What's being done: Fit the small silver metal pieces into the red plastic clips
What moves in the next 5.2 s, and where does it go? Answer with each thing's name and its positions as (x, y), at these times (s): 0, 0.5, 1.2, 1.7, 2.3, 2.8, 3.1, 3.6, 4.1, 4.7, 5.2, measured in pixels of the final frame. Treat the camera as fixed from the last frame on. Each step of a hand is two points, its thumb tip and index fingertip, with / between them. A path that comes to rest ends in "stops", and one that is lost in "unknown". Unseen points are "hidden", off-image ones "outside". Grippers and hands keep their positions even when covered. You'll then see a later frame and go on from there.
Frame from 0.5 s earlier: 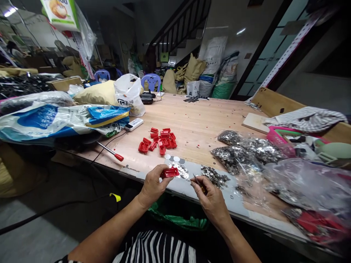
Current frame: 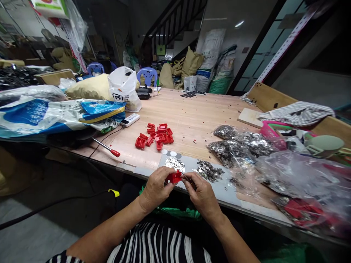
red plastic clip: (175, 177) (177, 181) (180, 190) (181, 195) (165, 179) (161, 174) (165, 174) (171, 177) stops
small yellow-handled metal tool: (189, 180) (190, 179) (194, 184) (194, 191) (189, 183) (185, 177) (183, 173) (182, 184) (186, 179) (179, 182) (178, 184)
left hand: (175, 179)/(179, 173) (176, 183)/(180, 177) (179, 192)/(186, 188) (183, 201)/(182, 193) (167, 183)/(163, 175) (163, 177)/(160, 170) (167, 177)/(165, 165) (171, 178)/(173, 166) (176, 183)/(175, 167) (174, 182)/(178, 172) (175, 183)/(177, 174)
right hand: (185, 178)/(181, 178) (186, 179)/(182, 180) (185, 186)/(190, 186) (188, 196)/(185, 191) (178, 173)/(176, 172) (177, 170)/(176, 170) (177, 173)/(176, 173) (178, 185)/(174, 186) (186, 181)/(180, 177) (183, 184)/(178, 183) (181, 184)/(176, 185)

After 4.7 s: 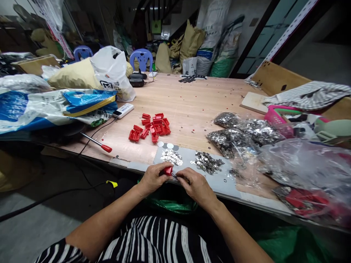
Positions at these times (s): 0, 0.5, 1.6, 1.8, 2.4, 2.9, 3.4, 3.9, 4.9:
red plastic clip: (168, 171) (168, 172) (171, 178) (172, 180) (175, 188) hidden hidden hidden hidden
red plastic clip: (155, 137) (155, 137) (155, 137) (155, 137) (155, 137) (155, 137) (155, 139) (153, 140) (170, 168)
small yellow-handled metal tool: (176, 176) (175, 177) hidden hidden hidden hidden (193, 170) stops
left hand: (171, 176)/(174, 165) (172, 177)/(174, 167) (168, 170)/(173, 172) (168, 171)/(173, 173) (175, 183)/(172, 186) (174, 202)/(181, 193) (158, 142)/(157, 135) (153, 144)/(153, 144) (172, 175)/(173, 165)
right hand: (180, 177)/(175, 176) (178, 178)/(174, 178) (179, 184)/(172, 172) (180, 185)/(173, 174) (188, 176)/(182, 174) (194, 161)/(195, 161) (193, 172)/(191, 172) (191, 170)/(191, 172) (184, 170)/(183, 169)

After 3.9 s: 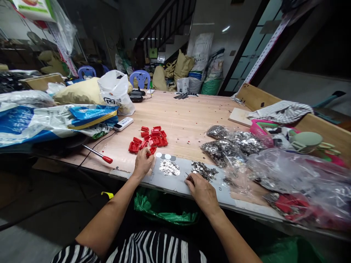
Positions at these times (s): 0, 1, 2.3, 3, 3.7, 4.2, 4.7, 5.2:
red plastic clip: (151, 151) (168, 177) (171, 193) (173, 201) (168, 187) (162, 182) stops
small yellow-handled metal tool: (189, 178) (189, 178) (183, 189) (186, 189) (186, 182) hidden hidden hidden
left hand: (152, 155)/(151, 155) (170, 183)/(171, 174) (169, 182)/(172, 188) (175, 189)/(174, 191) (172, 192)/(172, 184) (167, 184)/(165, 178) (166, 185)/(165, 179) (165, 183)/(163, 177)
right hand: (188, 180)/(188, 181) (181, 178)/(181, 177) (179, 189)/(175, 191) (177, 194)/(183, 192) (179, 183)/(180, 185) (178, 173)/(178, 173) (177, 172)/(176, 172) (180, 172)/(179, 171)

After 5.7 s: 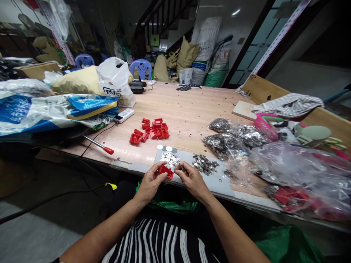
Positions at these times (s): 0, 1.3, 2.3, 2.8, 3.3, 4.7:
small yellow-handled metal tool: (184, 169) (183, 175) (176, 177) (176, 178) hidden hidden
left hand: (167, 173)/(167, 163) (172, 178)/(172, 167) (171, 178)/(176, 168) (171, 179)/(174, 171) (173, 180)/(177, 169) (164, 168)/(169, 169)
right hand: (176, 170)/(176, 172) (184, 178)/(178, 173) (179, 179)/(174, 179) (177, 179)/(173, 179) (177, 179)/(173, 179) (176, 173)/(167, 169)

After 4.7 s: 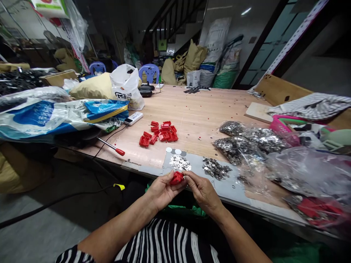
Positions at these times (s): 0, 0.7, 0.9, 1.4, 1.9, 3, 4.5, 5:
red plastic clip: (177, 178) (180, 195) hidden hidden hidden hidden hidden hidden
red plastic clip: (144, 142) (144, 142) (144, 142) (144, 142) (146, 142) (182, 174) (189, 184) (189, 184)
small yellow-handled metal tool: hidden hidden hidden hidden (211, 175) (210, 178) (201, 186) (201, 186)
left hand: (174, 171)/(179, 173) (185, 195)/(180, 195) (182, 206)/(185, 200) (169, 159)/(169, 156) (150, 145)/(148, 139) (184, 179)/(181, 169) (190, 187)/(191, 182) (189, 187)/(190, 181)
right hand: (186, 177)/(177, 172) (197, 190)/(196, 183) (215, 182)/(213, 178) (211, 174)/(211, 175) (212, 176)/(209, 173) (202, 176)/(202, 176) (197, 184)/(194, 184) (198, 185)/(194, 184)

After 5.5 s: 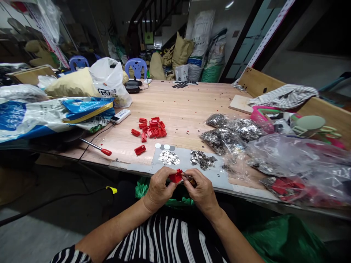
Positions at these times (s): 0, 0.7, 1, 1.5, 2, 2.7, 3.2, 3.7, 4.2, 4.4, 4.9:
red plastic clip: (176, 177) (175, 178) (176, 178) (176, 180) (172, 186) (157, 171) (160, 171) (164, 172) (166, 173) stops
small yellow-handled metal tool: (189, 178) (189, 177) (194, 175) (189, 175) (185, 180) (174, 160) (181, 163) (183, 163) (186, 165) (188, 167) (185, 167)
left hand: (176, 179)/(179, 174) (177, 181)/(178, 175) (177, 181)/(177, 174) (179, 184)/(178, 178) (173, 192)/(172, 183) (160, 175)/(156, 168) (163, 173)/(160, 168) (167, 176)/(164, 170) (169, 175)/(166, 170) stops
right hand: (185, 176)/(182, 176) (185, 176)/(182, 179) (186, 175)/(187, 176) (180, 177)/(184, 177) (178, 185)/(178, 181) (171, 162)/(173, 164) (175, 163)/(175, 163) (178, 164)/(176, 165) (181, 165)/(181, 168) (183, 168)/(183, 171) (185, 170)/(183, 170)

